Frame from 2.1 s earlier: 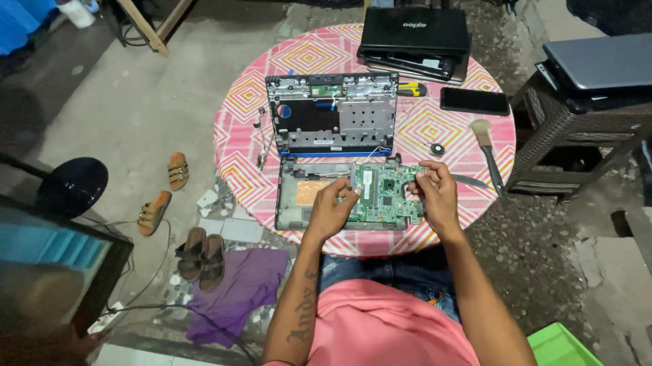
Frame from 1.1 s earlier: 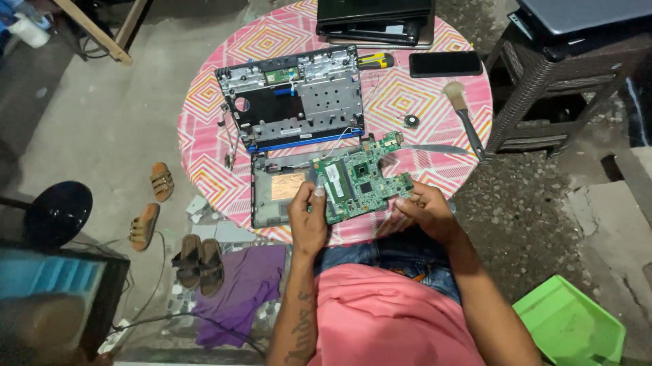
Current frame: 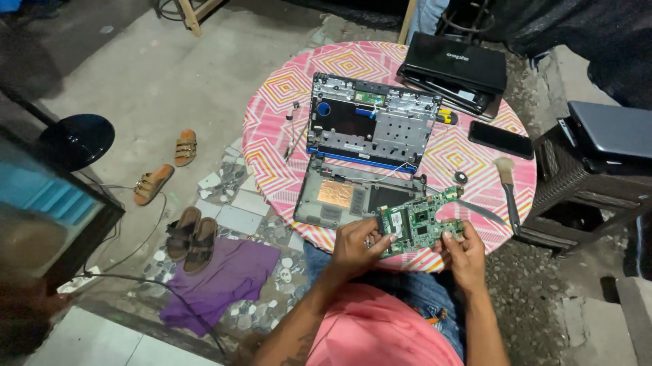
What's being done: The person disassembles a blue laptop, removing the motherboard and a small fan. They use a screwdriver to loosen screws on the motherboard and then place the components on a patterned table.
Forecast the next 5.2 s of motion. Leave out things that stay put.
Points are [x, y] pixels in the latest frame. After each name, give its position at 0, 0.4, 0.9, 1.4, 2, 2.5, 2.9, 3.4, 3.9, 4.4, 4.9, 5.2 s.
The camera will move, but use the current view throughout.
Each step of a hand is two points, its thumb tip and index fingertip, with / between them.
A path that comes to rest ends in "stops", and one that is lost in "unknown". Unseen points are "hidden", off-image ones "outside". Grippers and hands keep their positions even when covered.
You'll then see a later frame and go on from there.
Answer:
green laptop motherboard: [418, 224] [417, 225] [416, 225] [416, 227] [459, 210] [422, 222] [427, 212] [402, 233] [406, 242] [407, 246] [403, 249] [403, 254]
silver table knife: [477, 208] [477, 208] [477, 208] [477, 208] [477, 208] [477, 208] [477, 208] [477, 208] [477, 208] [461, 205] [471, 240] [505, 262]
left hand: [395, 234]/[375, 242] [393, 234]/[374, 240] [392, 234]/[373, 241] [394, 237]/[375, 242] [406, 265]/[390, 252] [408, 256]/[396, 226] [383, 239]/[384, 203] [367, 205]/[357, 226] [378, 213]/[367, 222] [379, 215]/[368, 227] stops
right hand: [447, 233]/[447, 224] [446, 234]/[445, 229] [445, 236]/[446, 228] [454, 232]/[448, 232] [497, 232]/[485, 236] [469, 235]/[459, 225] [474, 221]/[475, 203] [444, 218]/[438, 240] [439, 225]/[437, 244] [467, 233]/[472, 213] [486, 275]/[484, 261] [503, 303]/[506, 298]

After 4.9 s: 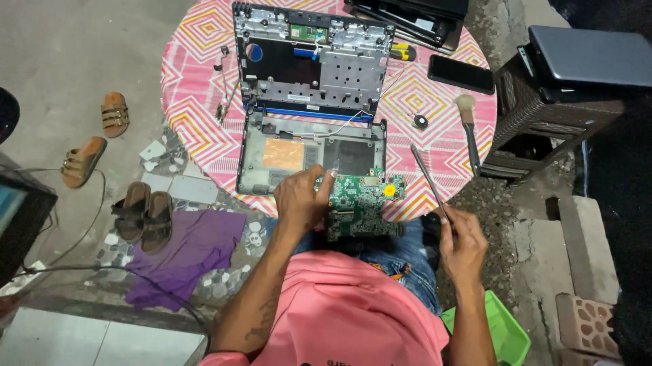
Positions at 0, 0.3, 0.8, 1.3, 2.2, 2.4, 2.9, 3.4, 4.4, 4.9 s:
silver table knife: [431, 185] [464, 202] [474, 214] [472, 237] [473, 239] [474, 240] [465, 257] [421, 226] [416, 232] [411, 234]
right hand: [445, 219]/[443, 206] [462, 244]/[465, 239] [437, 208]/[435, 205] [439, 215]/[438, 211] [438, 215]/[435, 209] [439, 215]/[435, 209] [406, 231]/[413, 231] [367, 211]/[359, 204] [373, 211]/[364, 207] [373, 211]/[368, 203]

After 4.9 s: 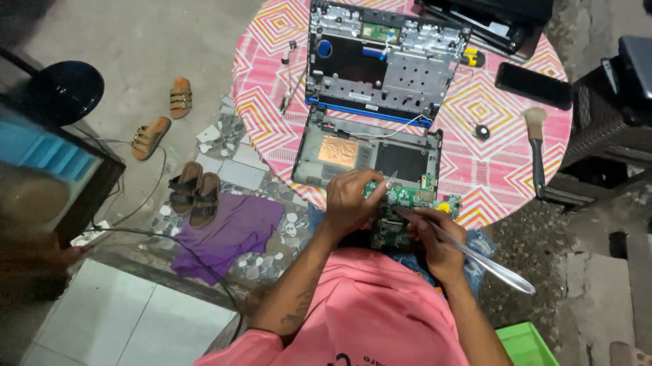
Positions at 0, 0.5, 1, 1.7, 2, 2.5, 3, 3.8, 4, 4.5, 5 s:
green laptop motherboard: [407, 210] [407, 208] [406, 208] [405, 209] [406, 209] [406, 209] [405, 209] [391, 205] [371, 167] [360, 149] [357, 146]
silver table knife: [464, 249] [467, 247] [471, 242] [471, 231] [469, 226] [464, 226] [461, 225] [478, 259] [470, 251] [452, 234] [389, 167]
left hand: [387, 181]/[381, 185] [386, 180]/[380, 185] [386, 180]/[380, 184] [384, 181]/[378, 183] [384, 180]/[378, 184] [383, 179]/[372, 182] [384, 183]/[372, 184] [366, 162]/[363, 153] [335, 124]/[335, 118] [330, 133]/[324, 125] [332, 133]/[323, 130]
right hand: [420, 220]/[415, 211] [437, 221]/[411, 219] [429, 232]/[411, 224] [430, 230]/[418, 220] [430, 224]/[422, 217] [433, 223]/[420, 220] [430, 222]/[419, 220] [445, 260]/[434, 256] [435, 258]/[424, 255] [428, 251]/[425, 240] [399, 183]/[398, 172]

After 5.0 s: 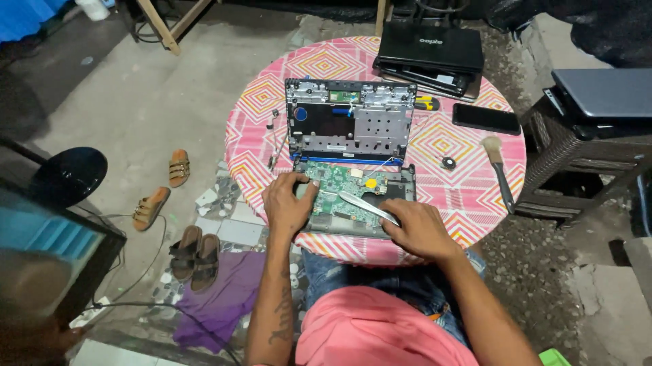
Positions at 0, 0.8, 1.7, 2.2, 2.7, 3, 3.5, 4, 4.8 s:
left hand: [316, 185]/[308, 183] [271, 172]/[271, 173] [279, 165]/[278, 167] [281, 167]/[279, 173] [280, 170]/[278, 178] [280, 170]/[277, 178] [273, 159]/[273, 166] [271, 167]/[267, 166] [283, 162]/[264, 152]
right hand: [382, 221]/[379, 211] [484, 130]/[494, 99] unknown

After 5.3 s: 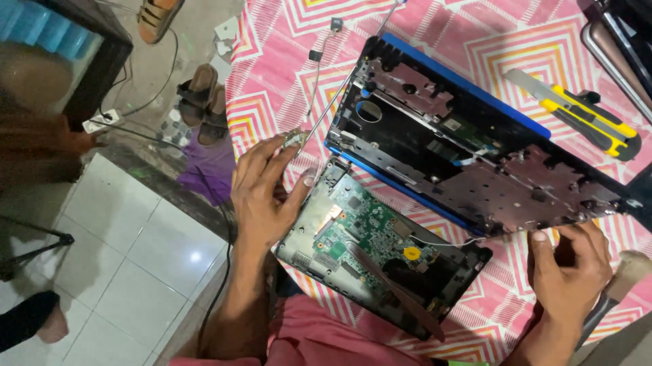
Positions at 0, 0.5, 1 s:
right hand: [542, 232]/[555, 227] [550, 226]/[557, 250] [540, 230]/[565, 226]

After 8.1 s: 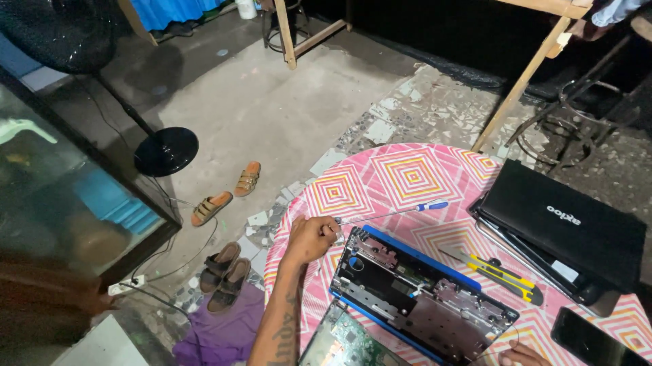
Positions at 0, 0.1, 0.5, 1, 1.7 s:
small metal hinge bracket: [334, 226] [334, 228] [303, 228] outside outside
left hand: [335, 238]/[340, 234] [331, 237]/[333, 239] [295, 228]/[299, 222] outside outside

